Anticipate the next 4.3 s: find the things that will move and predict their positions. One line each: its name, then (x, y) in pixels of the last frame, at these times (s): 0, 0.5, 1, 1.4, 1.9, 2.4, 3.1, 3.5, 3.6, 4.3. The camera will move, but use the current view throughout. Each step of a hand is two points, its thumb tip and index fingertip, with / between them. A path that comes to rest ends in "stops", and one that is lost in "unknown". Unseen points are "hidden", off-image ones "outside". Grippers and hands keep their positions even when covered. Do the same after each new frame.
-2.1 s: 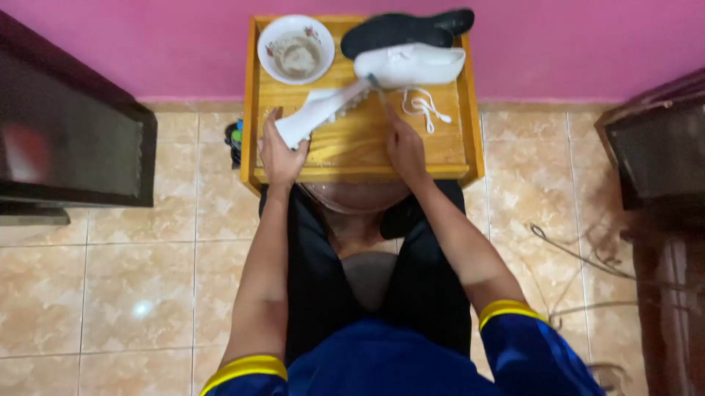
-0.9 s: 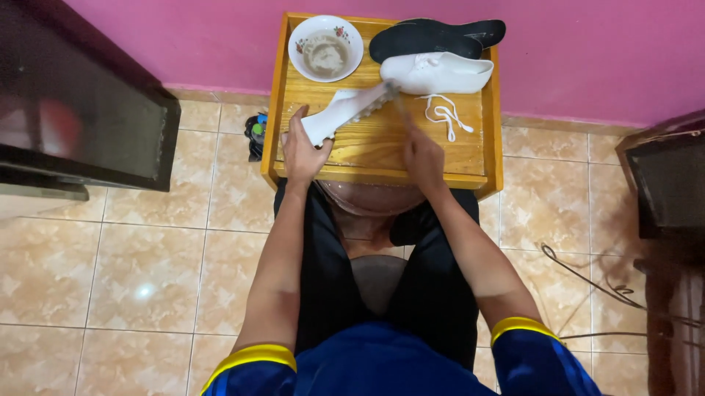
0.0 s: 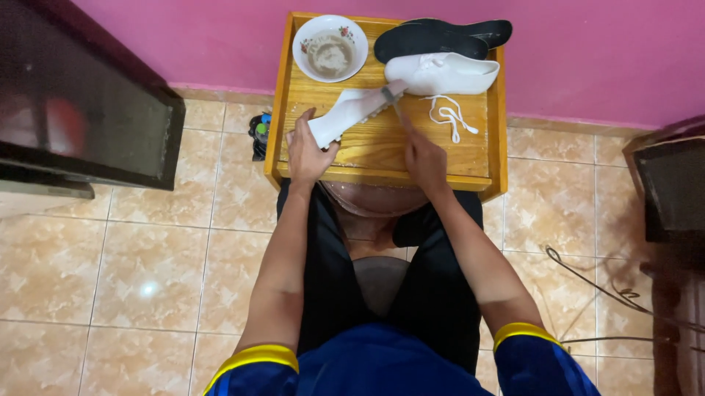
toothbrush: (398, 110) (416, 103) (407, 108) (404, 106) (400, 107) (391, 122) (385, 119) (392, 114) (403, 108) (410, 102)
right hand: (409, 140)/(404, 125) (424, 132)/(421, 110) (414, 138)/(411, 116) (414, 138)/(408, 113) (415, 137)/(408, 117) (403, 148)/(401, 142) (404, 146)/(399, 137) (412, 140)/(409, 134) (416, 138)/(413, 133) (420, 133)/(416, 109)

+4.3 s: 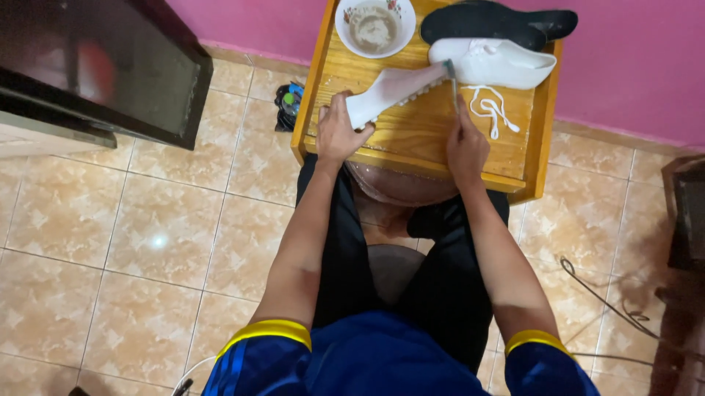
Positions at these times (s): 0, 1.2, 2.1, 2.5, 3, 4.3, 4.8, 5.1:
toothbrush: (454, 88) (451, 91) (423, 103) (431, 98) (453, 88) (408, 127) (400, 132) (376, 141)
right hand: (459, 123)/(459, 96) (453, 126)/(452, 105) (443, 129)/(443, 125) (442, 131)/(440, 119) (460, 121)/(456, 100) (410, 153)/(412, 155) (405, 159)/(400, 152) (385, 171)/(379, 163)

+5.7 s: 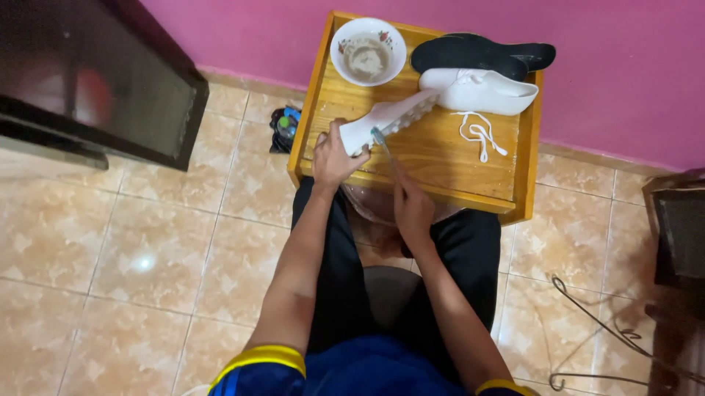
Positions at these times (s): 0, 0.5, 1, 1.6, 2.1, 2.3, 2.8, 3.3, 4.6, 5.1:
toothbrush: (387, 151) (392, 144) (396, 149) (389, 142) (389, 152) (428, 112) (408, 134) (424, 124) (446, 111) (437, 115)
right hand: (397, 181)/(392, 160) (401, 175)/(395, 165) (398, 180)/(396, 179) (395, 181)/(393, 166) (391, 176)/(390, 172) (430, 144)/(427, 124) (419, 162)/(413, 141) (432, 159)/(429, 133) (446, 135)/(445, 130) (443, 142)/(441, 140)

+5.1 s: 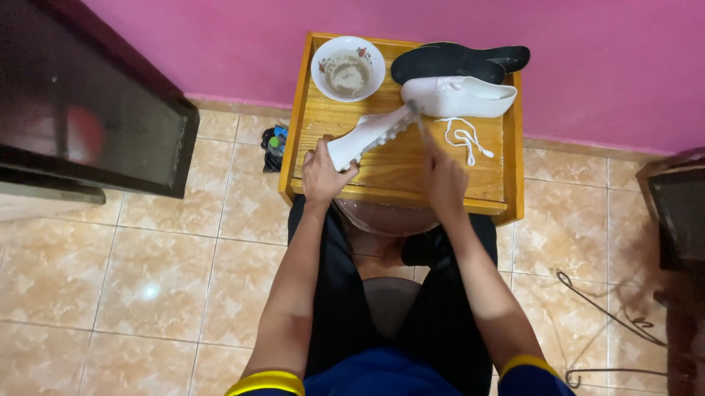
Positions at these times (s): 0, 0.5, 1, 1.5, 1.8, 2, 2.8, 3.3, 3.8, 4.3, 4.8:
toothbrush: (421, 125) (408, 137) (391, 151) (392, 151) (431, 117) (384, 157) (429, 114) (427, 118) (427, 114) stops
right hand: (428, 151)/(427, 148) (415, 169)/(411, 145) (403, 184)/(397, 168) (408, 185)/(400, 158) (434, 140)/(431, 121) (400, 185)/(390, 161) (430, 142)/(428, 120) (428, 144)/(428, 124) (430, 137)/(426, 120) (435, 134)/(432, 119) (436, 134)/(432, 120)

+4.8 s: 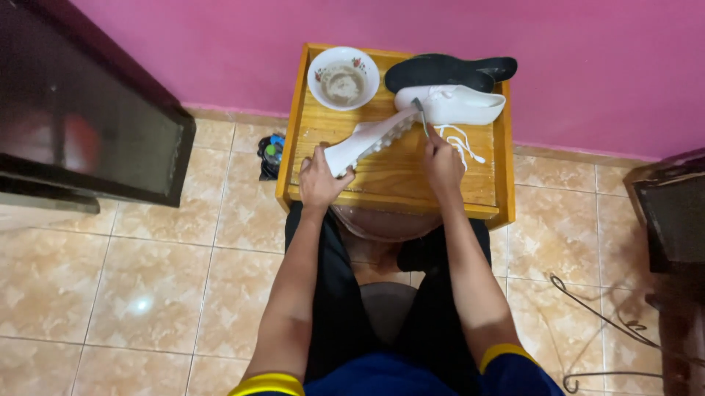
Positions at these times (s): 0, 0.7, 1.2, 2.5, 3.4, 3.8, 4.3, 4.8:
white soccer cleat: (369, 137) (370, 141) (369, 141) (367, 140) (367, 141) (368, 141) (367, 139) (347, 132)
toothbrush: (424, 120) (372, 165) (379, 165) (420, 119) (416, 130) (381, 164) (377, 166) (398, 129)
right hand: (430, 141)/(425, 127) (378, 193)/(386, 197) (382, 191)/(388, 197) (426, 142)/(421, 123) (420, 158)/(418, 137) (393, 189)/(384, 166) (392, 195)/(383, 176) (414, 160)/(405, 138)

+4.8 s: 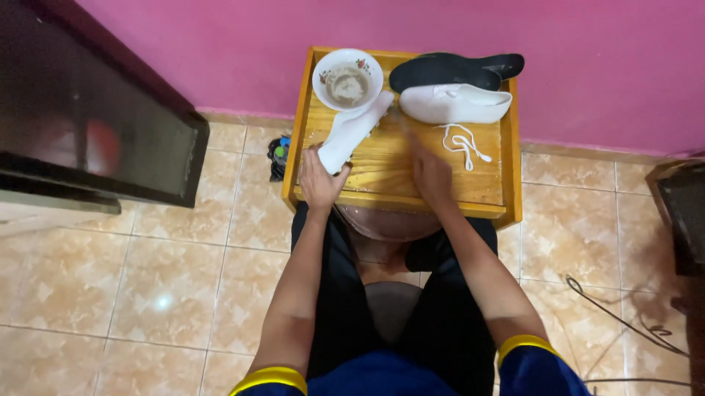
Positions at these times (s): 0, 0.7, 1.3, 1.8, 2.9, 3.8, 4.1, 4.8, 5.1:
toothbrush: (403, 128) (393, 145) (382, 147) (412, 128) (409, 143) (392, 140) (415, 131) (398, 140) (408, 137)
left hand: (344, 166)/(321, 145) (349, 169)/(323, 149) (339, 165)/(317, 135) (338, 162)/(317, 131) (339, 164)/(319, 132) (338, 163)/(313, 129) (339, 167)/(318, 134) stops
right hand: (419, 158)/(410, 137) (408, 170)/(400, 144) (400, 174)/(397, 172) (422, 165)/(420, 139) (415, 170)/(412, 153) (406, 174)/(404, 163) (422, 166)/(420, 144) (409, 173)/(405, 163) (418, 168)/(418, 157)

